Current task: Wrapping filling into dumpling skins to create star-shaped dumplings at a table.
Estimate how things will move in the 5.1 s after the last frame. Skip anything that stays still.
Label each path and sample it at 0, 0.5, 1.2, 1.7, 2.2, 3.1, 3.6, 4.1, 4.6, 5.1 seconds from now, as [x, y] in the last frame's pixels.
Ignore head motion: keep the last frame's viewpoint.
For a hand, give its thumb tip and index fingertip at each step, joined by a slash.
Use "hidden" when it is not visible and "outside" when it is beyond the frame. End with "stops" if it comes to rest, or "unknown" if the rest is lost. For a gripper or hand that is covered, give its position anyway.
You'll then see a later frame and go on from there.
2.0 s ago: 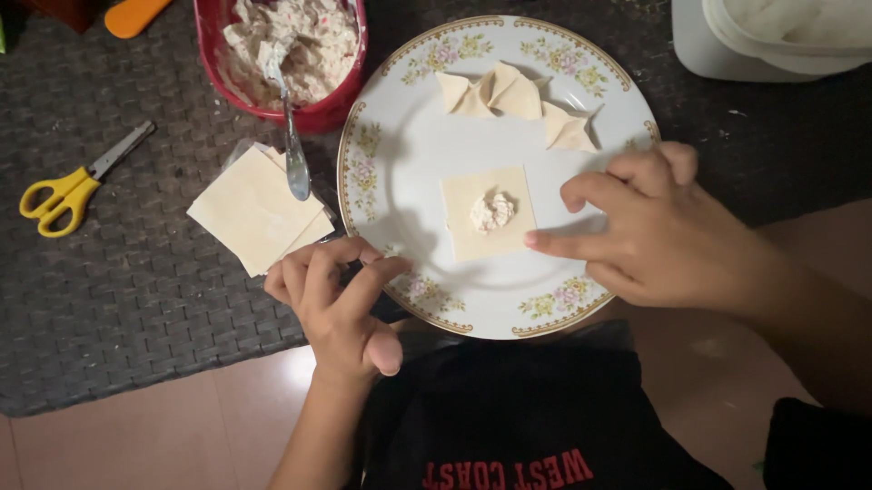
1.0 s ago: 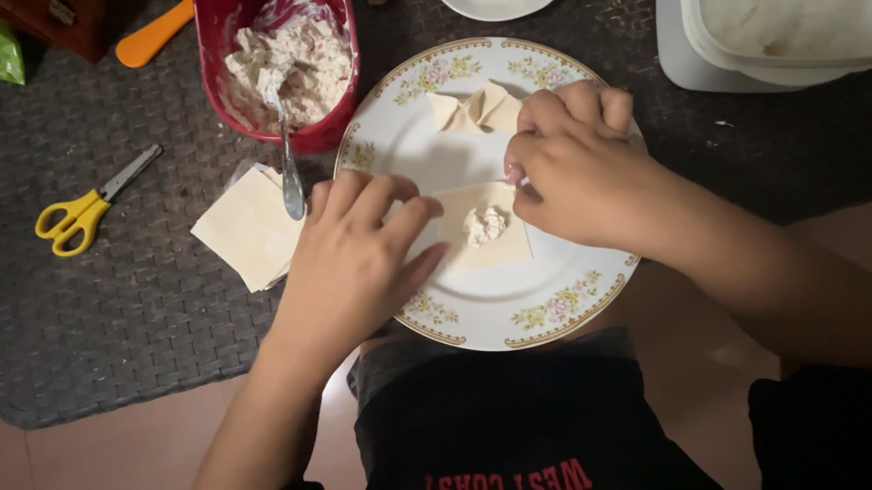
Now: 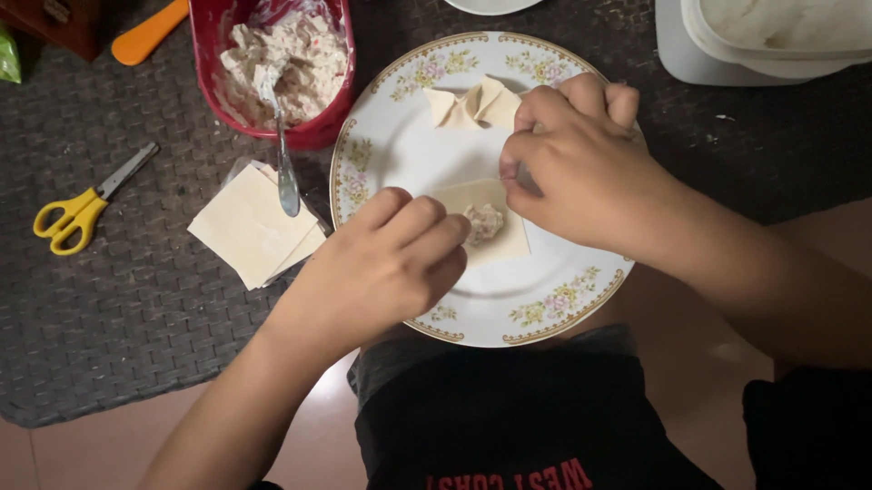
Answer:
dumpling wrapper with filling: [484, 222] [486, 220] [487, 219] [501, 224] [498, 228] [488, 227] [486, 226] [465, 213] [466, 200] [467, 217]
left hand: [429, 274]/[448, 253] [433, 279]/[434, 266] [436, 274]/[450, 251] [467, 214]/[463, 185] [471, 216]/[461, 200] [458, 241]/[455, 222] [470, 234]/[452, 213] [458, 227]/[450, 191] [436, 242]/[397, 168] [435, 239]/[420, 190]
right hand: [518, 195]/[523, 188] [517, 193]/[521, 188] [518, 194]/[519, 189] [508, 198]/[516, 169] [495, 208]/[495, 193] [491, 210]/[483, 165] [493, 215]/[482, 167] [479, 235]/[471, 163] [503, 210]/[505, 144] [492, 229]/[487, 168]

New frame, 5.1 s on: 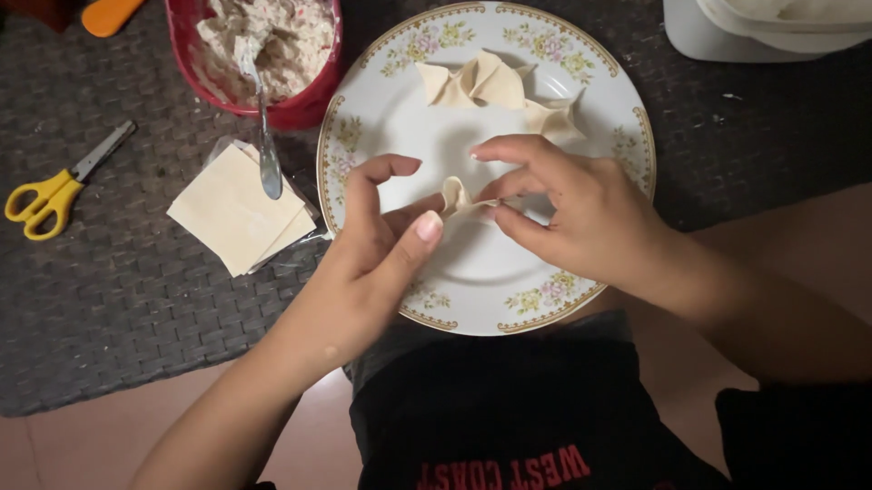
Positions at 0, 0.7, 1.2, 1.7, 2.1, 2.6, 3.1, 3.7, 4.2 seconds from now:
dumpling wrapper with filling: [465, 201] [477, 209] [486, 210] [476, 206] [480, 210] [474, 208] [477, 210] [507, 213] [517, 205]
left hand: [432, 225]/[416, 174] [513, 311]/[457, 171] [556, 389]/[457, 176] [502, 321]/[433, 160] [528, 356]/[460, 186] [486, 347]/[413, 186] [485, 340]/[419, 188] [488, 262]/[466, 181] [488, 221]/[484, 211]
right hand: [491, 214]/[486, 151] [492, 217]/[473, 151] [488, 219]/[490, 103] [488, 221]/[487, 95] [484, 223]/[476, 99] [490, 225]/[484, 91] [472, 244]/[456, 106] [532, 255]/[564, 83] [538, 256]/[559, 116]

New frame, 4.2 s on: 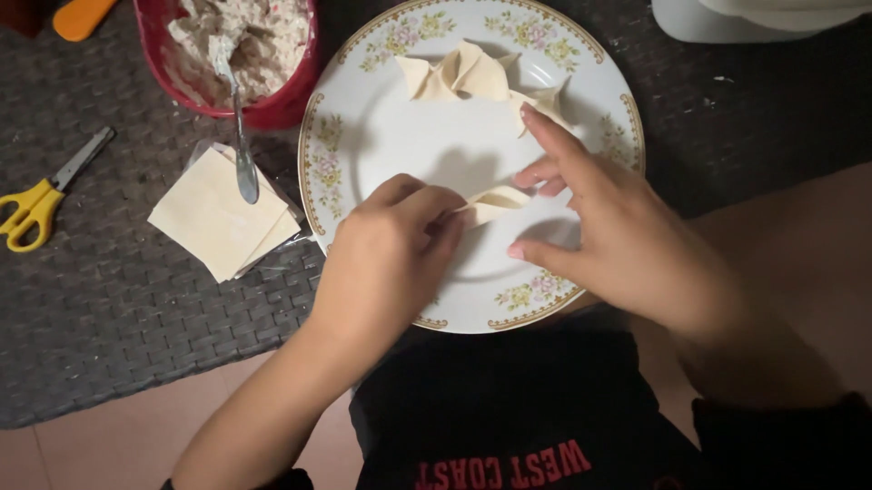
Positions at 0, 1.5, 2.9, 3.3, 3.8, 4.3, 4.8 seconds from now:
dumpling wrapper with filling: [490, 204] [477, 207] [477, 226] [488, 231] [485, 234] [481, 235] [477, 237]
left hand: [462, 221]/[459, 211] [480, 236]/[472, 224] [456, 227]/[464, 198] [465, 233]/[466, 218] [463, 235]/[460, 222] [460, 234]/[458, 217] [449, 238]/[449, 221]
right hand: [516, 253]/[528, 113] [493, 253]/[526, 135] [496, 205]/[442, 93] [512, 201]/[516, 81] [491, 216]/[429, 132] [487, 214]/[424, 132] [486, 205]/[429, 137]

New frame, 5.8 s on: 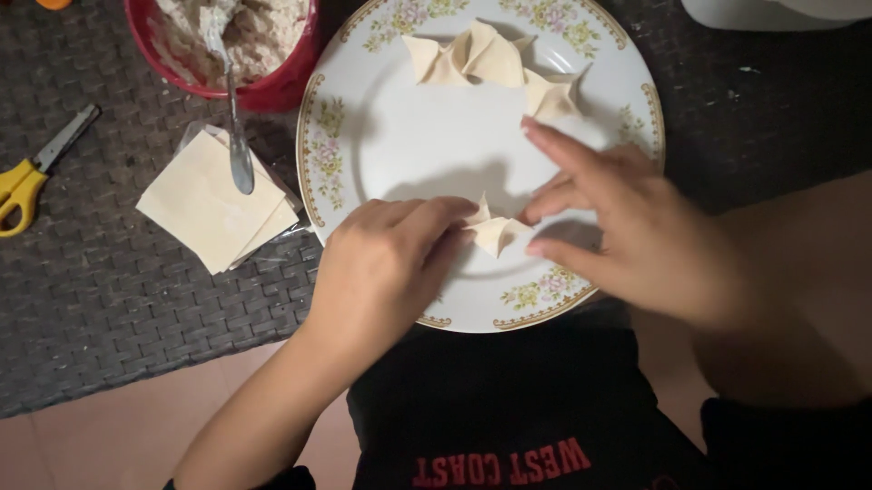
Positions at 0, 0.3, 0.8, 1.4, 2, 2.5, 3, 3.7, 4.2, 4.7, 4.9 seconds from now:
dumpling wrapper with filling: [493, 229] [486, 234] [480, 239] [478, 237] [487, 238] [479, 246] [494, 212] [536, 59] stops
square dumpling wrapper: [208, 200] [208, 200] [208, 200] [208, 200] [208, 200] [208, 200] [208, 200] [208, 200] [208, 200] [208, 216] [195, 215]
left hand: [465, 242]/[465, 213] [457, 239]/[460, 205] [468, 268]/[456, 229] [455, 266]/[438, 228] [479, 279]/[451, 207] [419, 279]/[373, 224] [413, 276]/[371, 220] [392, 270]/[337, 217] [268, 258]/[222, 209] [200, 206]/[173, 161] [201, 205]/[175, 171]
right hand: [533, 252]/[528, 126] [517, 256]/[536, 144] [502, 273]/[542, 157] [499, 226]/[482, 110] [525, 237]/[508, 133] [482, 256]/[421, 198] [508, 236]/[443, 174] [603, 61]/[602, 28] [620, 145]/[709, 54] [589, 167]/[631, 104] [583, 169]/[625, 103]

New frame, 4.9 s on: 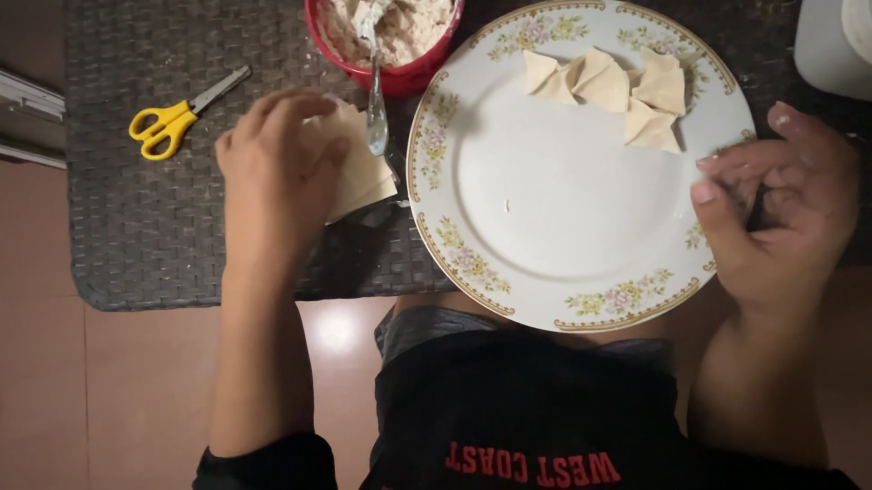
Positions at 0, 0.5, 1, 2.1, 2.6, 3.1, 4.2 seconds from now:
square dumpling wrapper: [341, 152] [333, 212] [595, 219] [583, 193] [571, 179] [591, 189] [564, 196]
left hand: [339, 147]/[327, 111] [347, 216]/[294, 186] [572, 213]/[555, 145] [615, 245]/[612, 174] [608, 224]/[609, 164] [617, 240]/[617, 153] [611, 230]/[601, 176]
right hand: [705, 187]/[773, 127] [687, 225]/[764, 151] [622, 227]/[673, 119] [626, 193]/[732, 52] [624, 199]/[727, 53] [623, 201]/[714, 81] [637, 231]/[700, 99]

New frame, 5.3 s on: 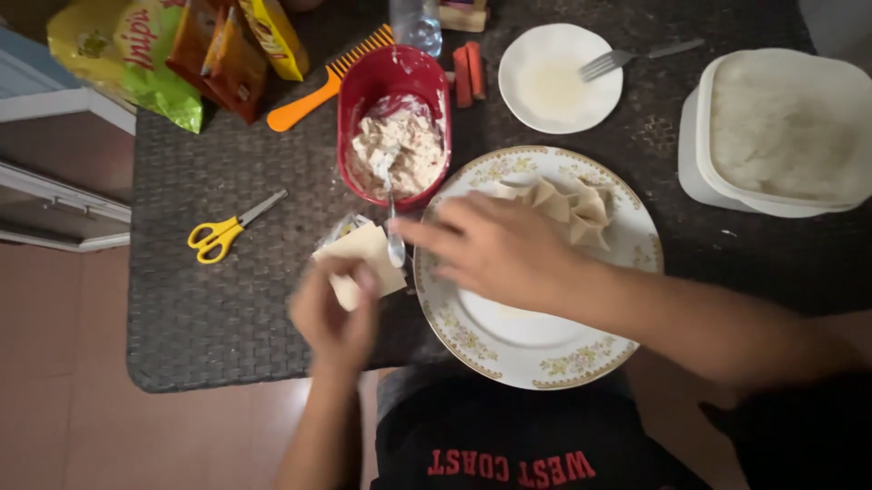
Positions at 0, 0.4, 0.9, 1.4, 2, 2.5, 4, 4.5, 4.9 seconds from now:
metal spoon: [391, 208] [394, 138] [387, 158] [401, 145] [567, 148] [575, 273] [516, 233] [522, 242] [522, 244]
metal fork: [636, 57] [636, 57] [636, 57] [636, 57] [636, 57] [636, 57] hidden [594, 260] [586, 271]
left hand: [380, 268]/[366, 260] [370, 227]/[302, 134] [377, 219]/[301, 118] [379, 218]/[297, 117] [380, 217]/[310, 115] [531, 310]/[523, 204] [517, 210]/[520, 210] [526, 209]/[528, 209] [528, 209]/[532, 206]
right hand: [441, 268]/[403, 218] [402, 155]/[397, 152] [396, 152]/[395, 149] [419, 111]/[412, 135] [609, 102]/[580, 133] [570, 282]/[575, 269] [748, 104]/[733, 98] [652, 286]/[629, 265] [645, 300]/[615, 278]

